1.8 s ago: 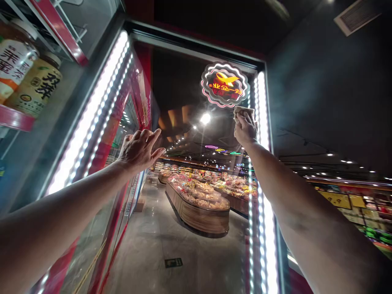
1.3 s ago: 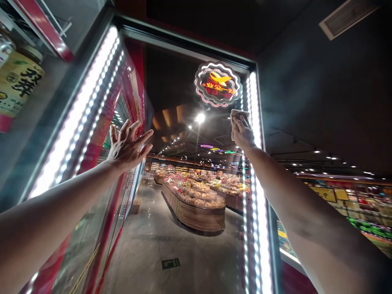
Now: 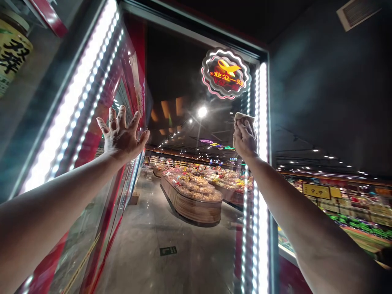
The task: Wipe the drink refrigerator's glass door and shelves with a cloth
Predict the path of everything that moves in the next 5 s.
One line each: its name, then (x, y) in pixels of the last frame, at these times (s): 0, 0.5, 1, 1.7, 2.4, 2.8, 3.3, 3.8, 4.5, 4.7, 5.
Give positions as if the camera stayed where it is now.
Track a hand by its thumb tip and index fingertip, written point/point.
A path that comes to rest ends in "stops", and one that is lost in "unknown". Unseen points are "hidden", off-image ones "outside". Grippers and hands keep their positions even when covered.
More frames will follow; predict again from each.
folded beige cleaning cloth: (244, 123) (235, 121) (218, 120) (205, 117) (198, 111) (185, 110) (176, 111) (171, 105) (151, 103) (147, 97) (140, 95)
left hand: (149, 129)/(140, 113) (148, 129)/(141, 112) (148, 130)/(141, 112) (149, 132)/(141, 113) (140, 136)/(136, 118) (139, 136)/(135, 118) (138, 135)/(134, 118) (131, 133)/(128, 118) (119, 134)/(110, 116) (118, 135)/(107, 114) (123, 146)/(103, 117)
right hand: (234, 129)/(232, 121) (226, 128)/(224, 119) (212, 127)/(209, 117) (200, 126)/(196, 116) (192, 122)/(189, 112) (180, 122)/(176, 112) (174, 123)/(167, 112) (165, 119)/(159, 108) (146, 116)/(138, 106) (141, 113)/(135, 100) (133, 110)/(129, 96)

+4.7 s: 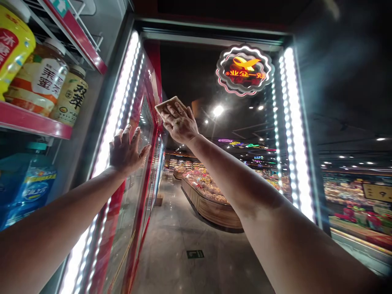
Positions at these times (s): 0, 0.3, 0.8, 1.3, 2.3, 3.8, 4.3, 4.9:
folded beige cleaning cloth: (170, 109) (163, 108) (156, 109) (148, 107) (144, 121) (205, 126) (240, 122) (258, 134)
left hand: (149, 145)/(139, 129) (153, 154)/(137, 131) (156, 162)/(127, 136) (151, 166)/(126, 138) (152, 166)/(125, 140) (153, 158)/(134, 138) (158, 158)/(136, 137) (159, 158)/(138, 134)
right hand: (165, 123)/(160, 113) (159, 122)/(155, 110) (152, 122)/(146, 112) (139, 122)/(140, 114) (142, 135)/(133, 126) (201, 139)/(195, 126) (229, 137)/(227, 122) (250, 141)/(246, 127)

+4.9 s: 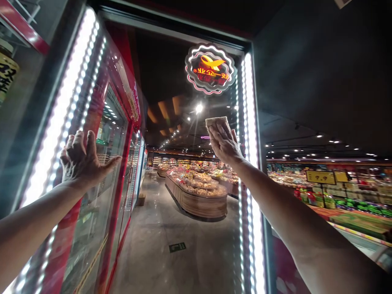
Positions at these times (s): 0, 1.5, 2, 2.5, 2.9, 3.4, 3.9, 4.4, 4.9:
folded beige cleaning cloth: (219, 129) (225, 151) (234, 147) (226, 150) (219, 151) (205, 153) (196, 150) (192, 142) (174, 142)
right hand: (212, 136)/(210, 123) (220, 158)/(218, 144) (225, 157)/(225, 145) (216, 161)/(215, 146) (211, 162)/(208, 147) (202, 161)/(198, 148) (194, 158)/(188, 147) (186, 153)/(180, 141) (174, 155)/(166, 146)

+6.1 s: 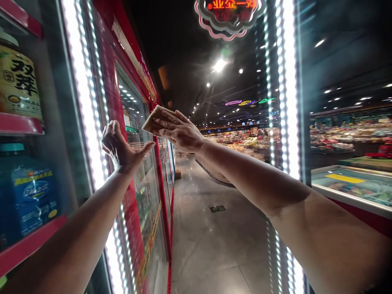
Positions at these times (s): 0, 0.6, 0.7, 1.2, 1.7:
folded beige cleaning cloth: (158, 121) (161, 106) (150, 118) (138, 126) (119, 115)
left hand: (154, 142)/(118, 120) (150, 159)/(110, 143) (150, 159)/(109, 143) (151, 159)/(102, 144) (152, 157)/(92, 142)
right hand: (168, 130)/(151, 124) (162, 130)/(146, 118) (158, 134)/(140, 124) (146, 138)/(124, 131) (127, 134)/(110, 131)

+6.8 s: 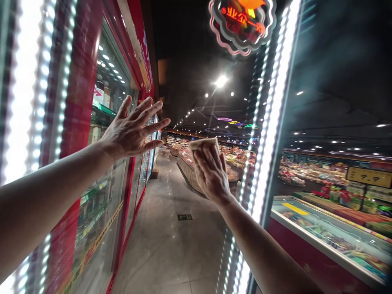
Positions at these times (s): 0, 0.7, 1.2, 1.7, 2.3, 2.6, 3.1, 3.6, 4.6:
folded beige cleaning cloth: (205, 152) (187, 151) (182, 141) (168, 133) (141, 149) (134, 142) (102, 159) (97, 142) (44, 176)
left hand: (161, 143)/(171, 120) (150, 133)/(165, 120) (139, 136)/(152, 119) (120, 135)/(133, 120) (93, 131)/(108, 120) (87, 129)/(102, 118) (82, 128)/(100, 119) (48, 120)/(88, 120) (38, 112)/(81, 115)
right hand: (195, 165)/(192, 149) (183, 164)/(177, 148) (171, 157)/(167, 141) (157, 154)/(152, 135) (139, 168)/(126, 151) (130, 165)/(118, 149) (108, 176)/(84, 163) (95, 166)/(66, 149) (50, 193)/(29, 183)

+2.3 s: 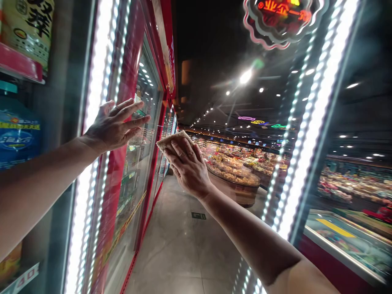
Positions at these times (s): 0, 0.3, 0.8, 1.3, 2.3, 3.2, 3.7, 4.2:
folded beige cleaning cloth: (175, 146) (169, 140) (145, 153) (142, 138) (105, 163) (159, 168) (210, 162) (220, 183)
left hand: (138, 129)/(149, 120) (134, 128)/(144, 119) (131, 127)/(143, 119) (110, 120)/(135, 120) (106, 115)/(130, 116) (131, 134)/(131, 117) (135, 133)/(136, 111) (140, 136)/(149, 119)
right hand: (171, 163)/(163, 147) (165, 160)/(157, 145) (148, 167)/(132, 155) (139, 158)/(122, 143) (109, 176)/(96, 167) (161, 189)/(145, 175) (200, 183)/(192, 166) (215, 197)/(210, 179)

